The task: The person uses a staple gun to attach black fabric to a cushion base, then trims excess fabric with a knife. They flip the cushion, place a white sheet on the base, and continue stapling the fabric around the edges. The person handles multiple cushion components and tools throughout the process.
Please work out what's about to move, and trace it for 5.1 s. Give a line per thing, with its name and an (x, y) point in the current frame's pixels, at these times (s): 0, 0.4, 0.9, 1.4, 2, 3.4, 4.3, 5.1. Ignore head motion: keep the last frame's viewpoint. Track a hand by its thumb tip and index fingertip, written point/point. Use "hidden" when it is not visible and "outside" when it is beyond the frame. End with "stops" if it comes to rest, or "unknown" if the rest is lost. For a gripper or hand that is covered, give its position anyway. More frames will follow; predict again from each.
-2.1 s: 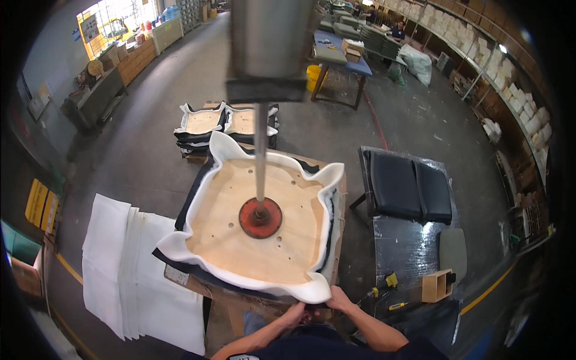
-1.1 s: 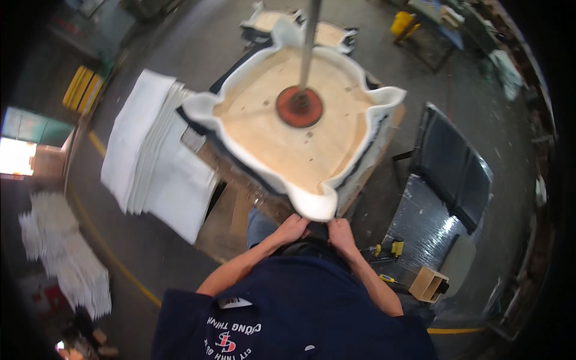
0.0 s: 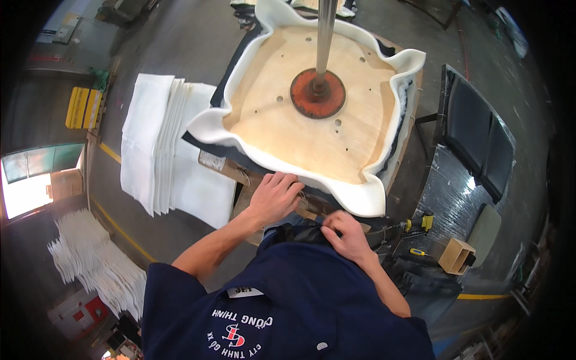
wooden cushion base with white foam and black fabric: (311, 103) (314, 99) (319, 96) (310, 103) (315, 101) (311, 113) (318, 104) (321, 101)
left hand: (299, 199)/(300, 188) (304, 188)/(299, 178) (309, 191)/(300, 186) (205, 170)/(209, 167) (283, 200)/(281, 215) (280, 203)/(284, 201) (243, 189)/(246, 192) (290, 213)/(286, 218)
right hand: (325, 230)/(327, 228) (327, 193)/(328, 190) (334, 195)/(334, 194) (363, 177)/(362, 174) (281, 219)/(282, 225) (292, 210)/(286, 221) (360, 225)/(352, 229) (300, 218)/(299, 214)

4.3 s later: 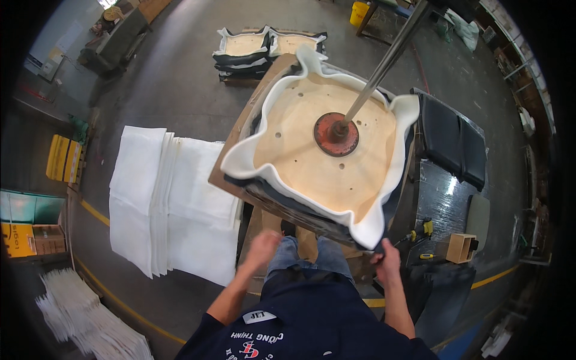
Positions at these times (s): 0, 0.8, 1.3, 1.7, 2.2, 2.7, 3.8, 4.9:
left hand: (272, 233)/(274, 236) (323, 246)/(318, 252) (326, 234)/(326, 234) (322, 240)/(324, 232) (269, 224)/(277, 233) (259, 206)/(268, 219) (327, 228)/(329, 250) (321, 229)/(316, 237)
right hand: (386, 239)/(380, 245) (335, 247)/(331, 245) (329, 235)/(327, 239) (339, 232)/(334, 249) (396, 223)/(389, 225) (314, 232)/(307, 236) (335, 232)/(335, 246) (327, 232)/(325, 252)

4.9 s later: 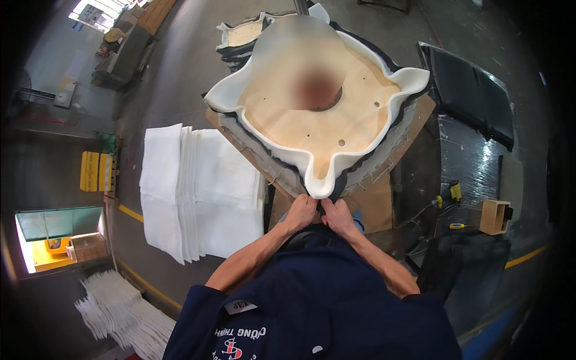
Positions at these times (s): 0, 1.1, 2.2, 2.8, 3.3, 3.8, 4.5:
left hand: (319, 195)/(318, 205) (312, 201)/(313, 209) (316, 203)/(317, 205) (313, 198)/(316, 218) (300, 190)/(301, 212) (297, 197)/(288, 193) (322, 184)/(313, 183)
right hand: (323, 198)/(324, 220) (329, 191)/(332, 210) (292, 178)/(304, 184) (336, 193)/(327, 180) (338, 185)/(331, 181) (338, 188)/(334, 179) (338, 182)/(333, 175)

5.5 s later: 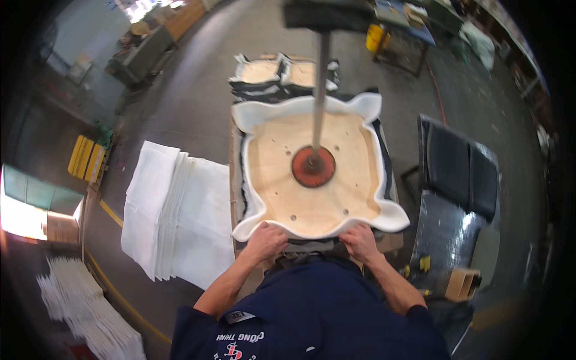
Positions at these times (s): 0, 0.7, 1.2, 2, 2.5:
wooden cushion base with white foam and black fabric: (311, 171) (314, 172) (320, 170) (322, 159) (320, 165)
left hand: (285, 247)/(279, 245) (289, 253)/(288, 247) (333, 243)/(329, 227) (324, 225)/(312, 214) (334, 225)/(331, 217)
right hand: (343, 242)/(341, 239) (359, 240)/(359, 233) (361, 226)/(359, 223) (403, 270)/(413, 274) (412, 273)/(421, 275)

